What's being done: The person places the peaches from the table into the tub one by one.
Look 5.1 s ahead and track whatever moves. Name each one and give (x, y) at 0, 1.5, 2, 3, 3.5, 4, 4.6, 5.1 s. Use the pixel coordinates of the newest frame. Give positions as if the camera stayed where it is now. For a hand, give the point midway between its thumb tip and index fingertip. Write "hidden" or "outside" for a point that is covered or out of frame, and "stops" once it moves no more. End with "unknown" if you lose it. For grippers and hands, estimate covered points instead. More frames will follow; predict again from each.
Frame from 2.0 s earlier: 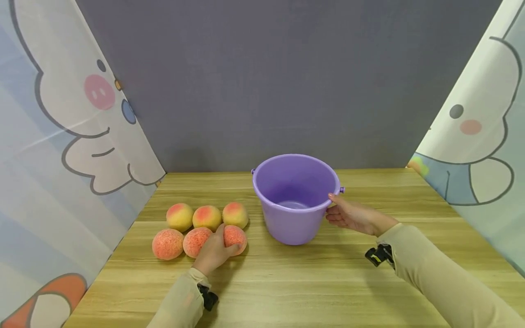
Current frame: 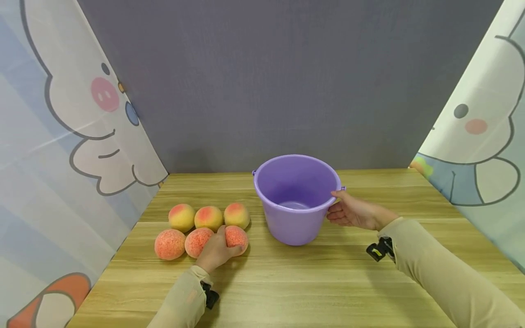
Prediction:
speckled red-orange peach: (235, 241) (234, 236) (232, 232) (224, 216) (224, 210) (224, 208) (223, 204) (222, 199)
left hand: (231, 241) (231, 239) (228, 234) (221, 219) (220, 213) (219, 209) (218, 203) (217, 197)

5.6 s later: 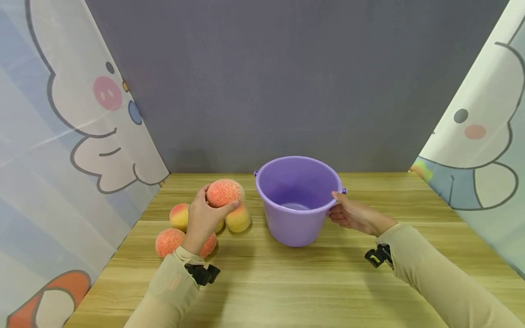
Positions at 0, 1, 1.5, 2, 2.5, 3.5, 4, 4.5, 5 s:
speckled red-orange peach: (226, 195) (228, 191) (231, 186) (243, 187) (252, 189) (258, 183) (263, 175) (269, 176) (275, 173)
left hand: (221, 194) (224, 190) (227, 186) (238, 186) (249, 188) (257, 182) (260, 174) (268, 175) (276, 172)

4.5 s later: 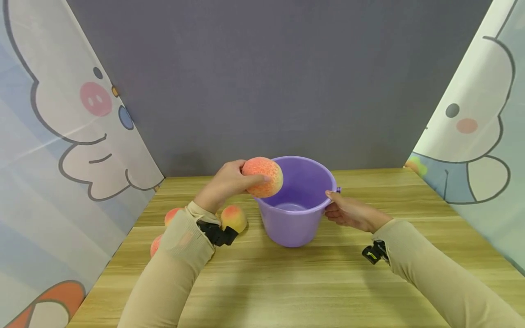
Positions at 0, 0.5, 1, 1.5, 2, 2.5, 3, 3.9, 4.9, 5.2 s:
speckled red-orange peach: (262, 177) (267, 172) (264, 167) (267, 161) (274, 161) (281, 168) (280, 171) (276, 173) (274, 192) (274, 198)
left hand: (261, 176) (269, 173) (268, 167) (274, 164) (280, 165) (282, 171) (282, 176) (280, 179) (280, 179) (273, 177)

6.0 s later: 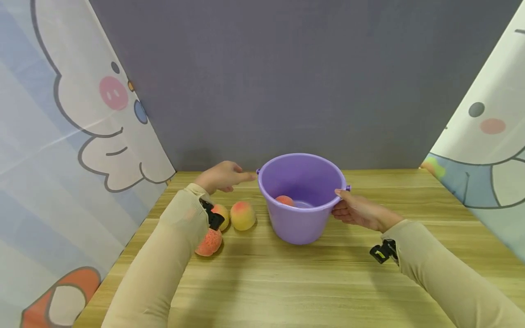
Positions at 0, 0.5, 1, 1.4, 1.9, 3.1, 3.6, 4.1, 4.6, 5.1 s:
speckled red-orange peach: (209, 242) (209, 242) (209, 242) (209, 242) hidden (207, 230) (213, 212) (220, 188) (232, 182) (234, 183)
left hand: (245, 176) (228, 204) (206, 230) (208, 242) unknown

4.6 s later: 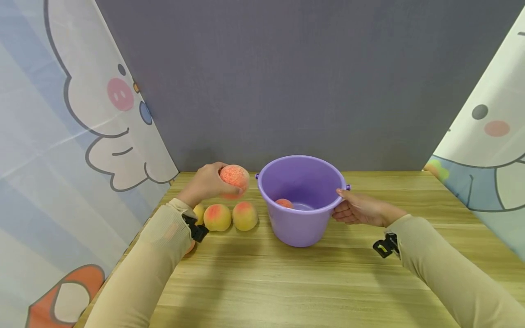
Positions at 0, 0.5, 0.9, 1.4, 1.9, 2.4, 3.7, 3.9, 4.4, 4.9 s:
speckled red-orange peach: (234, 181) (237, 182) (240, 180) (254, 174) (264, 169) (279, 169) (298, 172) (297, 176) (297, 177) (299, 207)
left hand: (231, 182) (235, 184) (240, 183) (254, 176) (266, 169) (282, 171) (301, 177) stops

